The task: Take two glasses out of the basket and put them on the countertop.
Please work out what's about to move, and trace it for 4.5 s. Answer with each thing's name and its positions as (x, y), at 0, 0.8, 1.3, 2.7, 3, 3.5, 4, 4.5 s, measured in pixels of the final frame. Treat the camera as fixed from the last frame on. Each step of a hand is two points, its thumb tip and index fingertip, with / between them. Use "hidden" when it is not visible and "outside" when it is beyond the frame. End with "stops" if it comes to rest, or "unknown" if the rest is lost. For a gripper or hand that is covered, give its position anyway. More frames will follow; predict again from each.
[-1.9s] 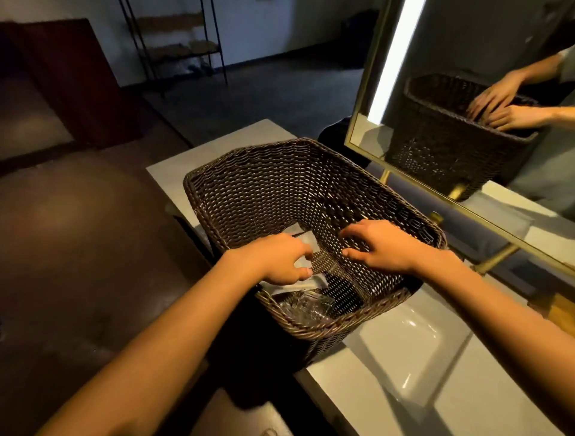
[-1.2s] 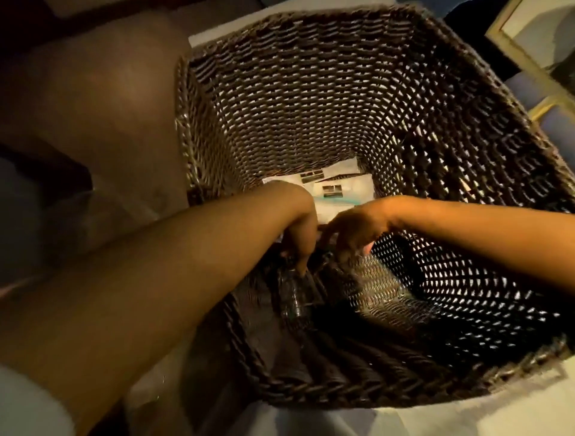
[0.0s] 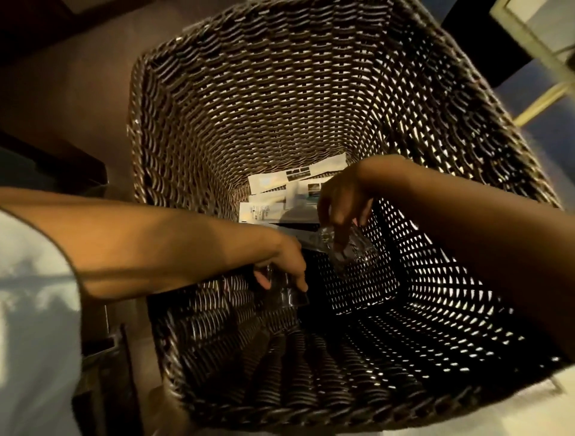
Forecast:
clear drinking glass: (284, 289) (273, 209) hidden hidden hidden outside outside outside
clear drinking glass: (347, 246) (390, 209) hidden hidden hidden outside outside outside
left hand: (302, 290)/(297, 266) (295, 217)/(318, 167) unknown
right hand: (334, 247)/(327, 228) (370, 187)/(391, 131) unknown

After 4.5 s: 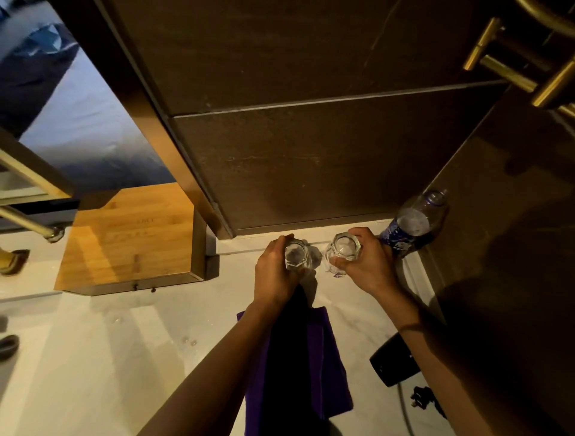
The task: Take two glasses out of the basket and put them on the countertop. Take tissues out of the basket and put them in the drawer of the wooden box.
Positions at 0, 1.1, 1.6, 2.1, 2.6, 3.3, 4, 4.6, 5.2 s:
left hand: (309, 265)/(292, 236) (319, 277)/(290, 231) (197, 430)/(204, 396) unknown
right hand: (332, 261)/(347, 237) (333, 264)/(356, 227) (294, 371)/(301, 341) outside outside outside outside outside outside

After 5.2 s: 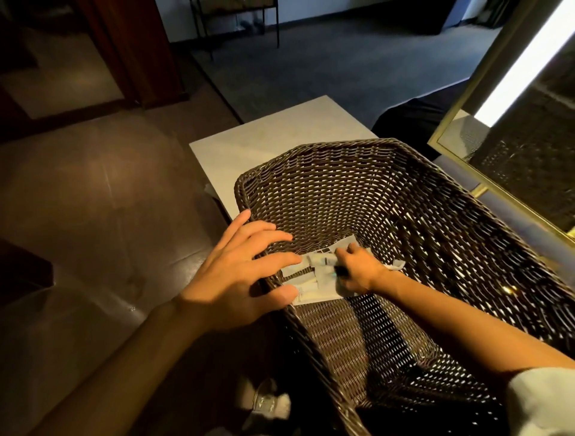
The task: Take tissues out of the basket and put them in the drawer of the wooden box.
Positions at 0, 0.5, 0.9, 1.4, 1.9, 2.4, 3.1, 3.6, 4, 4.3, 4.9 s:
bunch of white tissue packets: (325, 272) (329, 275) (329, 274) (329, 282) (330, 284) (327, 273) (331, 270) (401, 265) outside outside outside
left hand: (292, 276)/(300, 250) (295, 275)/(304, 251) (295, 273)/(304, 251) (299, 274)/(303, 249) (299, 272)/(302, 249) (299, 272)/(302, 249) (295, 277)/(303, 253) (298, 277)/(305, 256) (323, 312)/(322, 273) outside outside
right hand: (341, 281)/(339, 261) (342, 286)/(338, 272) (336, 271)/(336, 267) (319, 326)/(323, 294) (326, 316)/(317, 300) (332, 283)/(328, 278) (320, 288)/(322, 272) (402, 298)/(401, 264) (522, 405)/(544, 404) (555, 424)/outside outside

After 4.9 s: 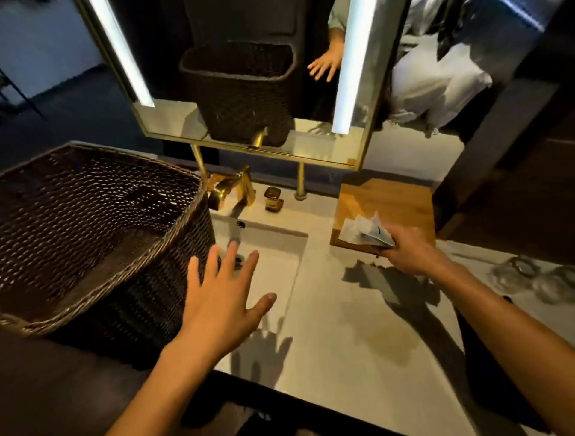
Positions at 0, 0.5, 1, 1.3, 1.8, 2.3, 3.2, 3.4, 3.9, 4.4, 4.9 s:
bunch of white tissue packets: (376, 236) (400, 218) (401, 222) (401, 220) (400, 219) (400, 219) (370, 261) (369, 259) (375, 257) (375, 261) (383, 264)
wooden box drawer: (361, 246) (361, 246) (374, 245) (381, 249) (379, 262) stops
left hand: (275, 289)/(256, 245) (372, 253)/(366, 256) (377, 251)/(383, 251) (377, 253)/(386, 258) (375, 276)/(384, 284) (361, 291)/(360, 262) (357, 296)/(360, 263) (364, 291)/(362, 259) (376, 258)/(372, 243) (377, 269)/(373, 248) (378, 249)/(374, 242)
right hand: (372, 246)/(369, 233) (395, 226)/(396, 205) (391, 228)/(399, 208) (392, 225)/(399, 207) (393, 226)/(399, 207) (393, 226)/(399, 207) (367, 267)/(366, 254) (359, 263)/(363, 244) (384, 252)/(378, 245) (376, 260)/(378, 252) (405, 267)/(394, 258)

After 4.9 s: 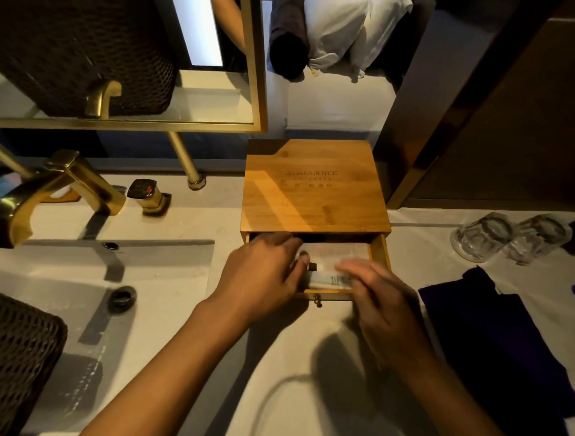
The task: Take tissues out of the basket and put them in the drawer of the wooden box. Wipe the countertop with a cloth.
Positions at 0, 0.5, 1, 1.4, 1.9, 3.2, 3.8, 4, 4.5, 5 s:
wooden box drawer: (318, 274) (318, 270) (318, 269) (317, 263) (318, 251) (314, 243) stops
purple cloth: (499, 351) (499, 351) (499, 351) (499, 351) (499, 351) (495, 350) (481, 377) (452, 415) (401, 354) (380, 376)
left hand: (309, 257)/(304, 241) (304, 186)/(298, 159) (303, 184)/(298, 156) (303, 183)/(298, 158) (303, 183)/(298, 157) (250, 350)/(247, 301) outside/(215, 406) outside/(216, 405) outside/(203, 398) outside/(201, 397)
right hand: (355, 279)/(336, 265) (305, 295)/(299, 307) (317, 295)/(303, 308) (315, 281)/(303, 294) (314, 260)/(303, 272) (479, 360)/(478, 322) (454, 376)/(471, 341) (424, 425)/(446, 387) (369, 356)/(389, 320) (359, 404)/(354, 354)

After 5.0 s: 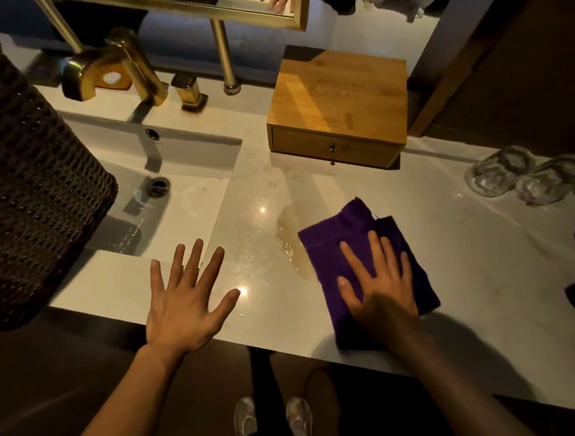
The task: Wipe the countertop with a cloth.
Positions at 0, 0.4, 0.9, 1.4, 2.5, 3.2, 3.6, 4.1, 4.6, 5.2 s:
purple cloth: (368, 271) (374, 218) (305, 195) (293, 203) (330, 287) (238, 189) (276, 284) (394, 236) (326, 321) (501, 271)
left hand: (233, 290)/(218, 249) (234, 291)/(219, 251) (233, 292)/(218, 250) (233, 292)/(218, 250) (232, 289)/(217, 250) (236, 292)/(213, 249) (238, 295)/(210, 248) (235, 296)/(214, 249) (232, 298)/(207, 249) (234, 302)/(229, 262)
right hand: (345, 280)/(349, 245) (354, 217)/(359, 187) (296, 198)/(288, 169) (297, 221)/(274, 197) (315, 271)/(347, 252) (245, 209)/(232, 181) (284, 311)/(254, 287) (372, 227)/(387, 201) (314, 347)/(303, 305) (455, 266)/(475, 239)

